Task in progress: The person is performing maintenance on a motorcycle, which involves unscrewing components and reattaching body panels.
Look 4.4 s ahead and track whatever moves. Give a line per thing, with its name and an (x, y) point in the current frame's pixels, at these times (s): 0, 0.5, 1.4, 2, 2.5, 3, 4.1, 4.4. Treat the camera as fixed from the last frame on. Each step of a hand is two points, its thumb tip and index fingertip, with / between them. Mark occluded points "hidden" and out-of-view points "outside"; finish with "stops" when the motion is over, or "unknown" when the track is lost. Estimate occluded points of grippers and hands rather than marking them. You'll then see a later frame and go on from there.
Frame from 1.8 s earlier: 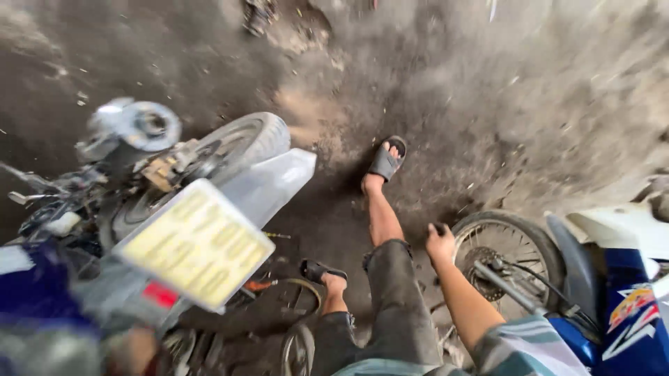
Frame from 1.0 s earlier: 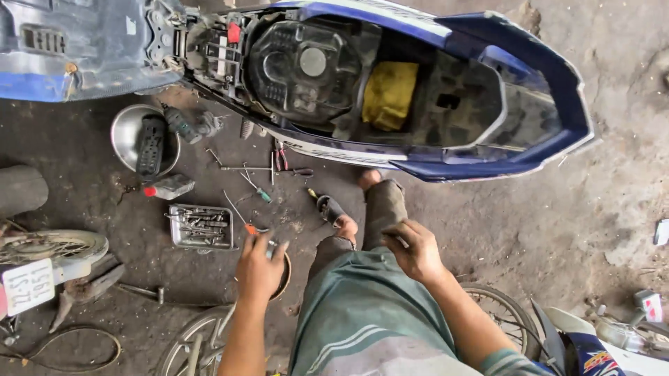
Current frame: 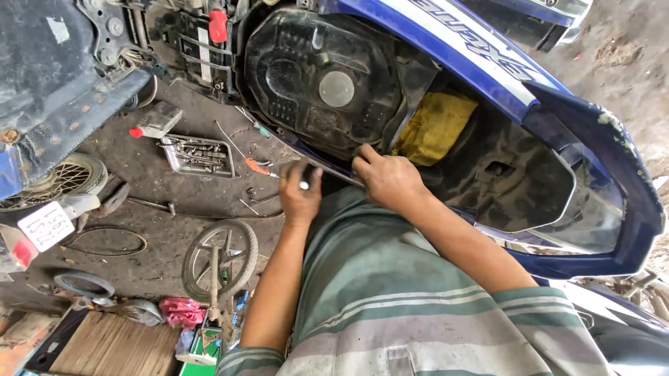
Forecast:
metal T-handle socket wrench: (303, 185) (318, 182) (253, 137) (246, 150) (344, 174) (288, 182) (327, 182) (290, 184)
blue and white rear body fairing: (481, 146) (465, 139) (425, 126) (445, 142) (475, 145) (477, 142) (470, 136) (467, 138)
left hand: (320, 168)/(309, 157) (334, 179)/(333, 164) (271, 129)/(272, 130) (262, 131)/(260, 129) (347, 181)/(348, 169) (348, 180)/(345, 166) (344, 177)/(338, 164) (312, 172)/(312, 165)
right hand: (360, 173)/(360, 169) (370, 176)/(378, 172) (292, 168)/(301, 164) (375, 168)/(374, 165) (357, 163)/(391, 171) (347, 160)/(379, 183) (370, 179)/(363, 157) (360, 173)/(360, 147)

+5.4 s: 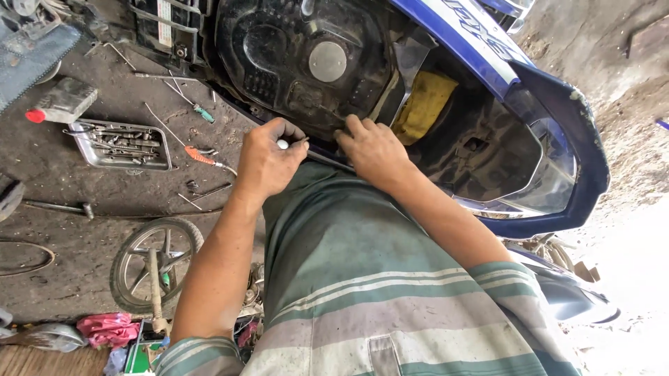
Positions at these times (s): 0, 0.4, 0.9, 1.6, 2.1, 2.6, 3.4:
metal T-handle socket wrench: (283, 144) hidden hidden (260, 197) (262, 195) (278, 157) (277, 159)
left hand: (310, 141)/(305, 138) (339, 147)/(339, 145) (344, 147)/(342, 147) (351, 150)/(348, 152) stops
right hand: (351, 156)/(344, 137) (380, 163)/(375, 171) (376, 169)/(374, 170) (375, 165)/(373, 172) stops

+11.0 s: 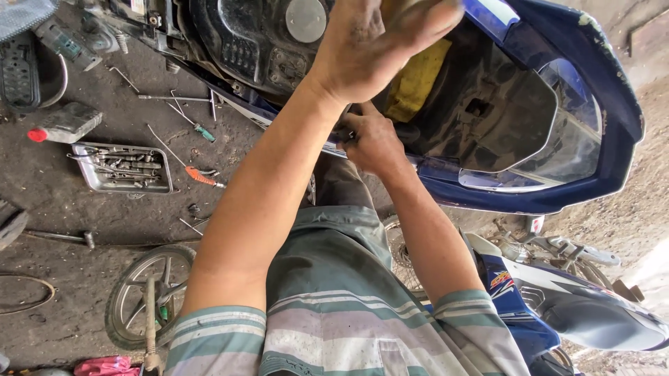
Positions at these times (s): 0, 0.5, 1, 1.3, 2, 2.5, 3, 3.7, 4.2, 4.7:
metal T-handle socket wrench: hidden hidden outside outside (422, 15) (425, 29) (428, 41) (284, 140) (317, 87) outside
grey metal seat latch bracket: hidden hidden hidden hidden outside outside outside (374, 64) (374, 57) (374, 57)
right hand: (348, 143)/(341, 130) (352, 145)/(345, 130) (349, 142)/(357, 137) (353, 143)/(357, 132) (334, 134)/(337, 108) (337, 124)/(343, 99) (351, 144)/(358, 130) (369, 111)/(389, 101) (400, 56)/(410, 46) outside

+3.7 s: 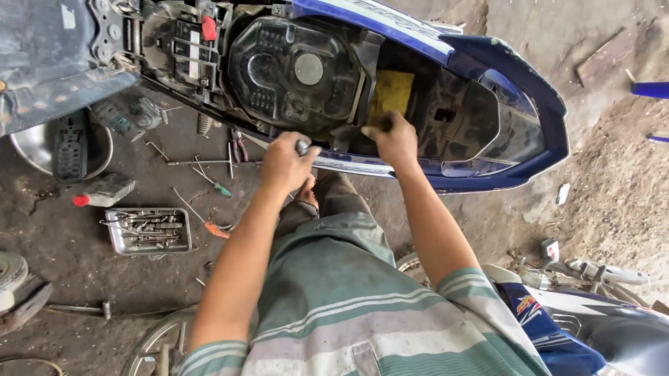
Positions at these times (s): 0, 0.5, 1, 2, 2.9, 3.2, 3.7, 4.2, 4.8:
metal T-handle socket wrench: (303, 147) (324, 113) (343, 31) (344, 25) (331, 120) (327, 124) (327, 123) (247, 202) (217, 250)
grey metal seat latch bracket: (364, 89) (363, 81) (363, 81) (363, 81) (363, 75) (363, 73) (361, 73) (358, 84) (358, 84)
left hand: (316, 148)/(307, 143) (340, 116)/(326, 115) (357, 34)/(343, 36) (376, 30)/(344, 33) (345, 132)/(324, 122) (342, 139)/(321, 131) (351, 146)/(323, 132) (270, 199)/(251, 202) (238, 243)/(222, 251)
right hand: (365, 128)/(379, 119) (381, 81)/(388, 75) (364, 35)/(375, 42) (374, 45)/(373, 44) (354, 107)/(362, 107) (345, 102)/(354, 103) (342, 98)/(351, 102) (452, 112)/(503, 82) (558, 144)/(568, 134)

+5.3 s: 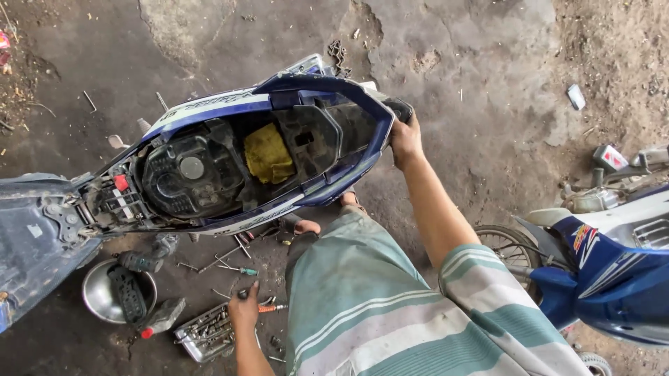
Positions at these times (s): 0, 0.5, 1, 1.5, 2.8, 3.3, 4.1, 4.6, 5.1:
metal T-handle socket wrench: (247, 303) (303, 357) (324, 350) (334, 355) (321, 345) (314, 340) outside outside outside
hinged motorcycle seat: (37, 245) (37, 245) (37, 245) (37, 245) (37, 245) (37, 245) (37, 245) (32, 231) (27, 218)
blue and white rear body fairing: (293, 146) (288, 146) (290, 144) (297, 141) (294, 147) (300, 139) (313, 109) stops
left hand: (256, 281)/(248, 289) (287, 310)/(291, 328) (303, 311)/(312, 330) (304, 318)/(314, 329) (303, 306)/(310, 324) (291, 295)/(293, 305) outside outside (235, 370)/(238, 373)
right hand: (386, 108)/(390, 101) (337, 81)/(334, 78) (344, 97)/(341, 94) (351, 87)/(354, 86) (379, 161)/(388, 130) (375, 160)/(380, 143) (126, 296)/(132, 289) unknown

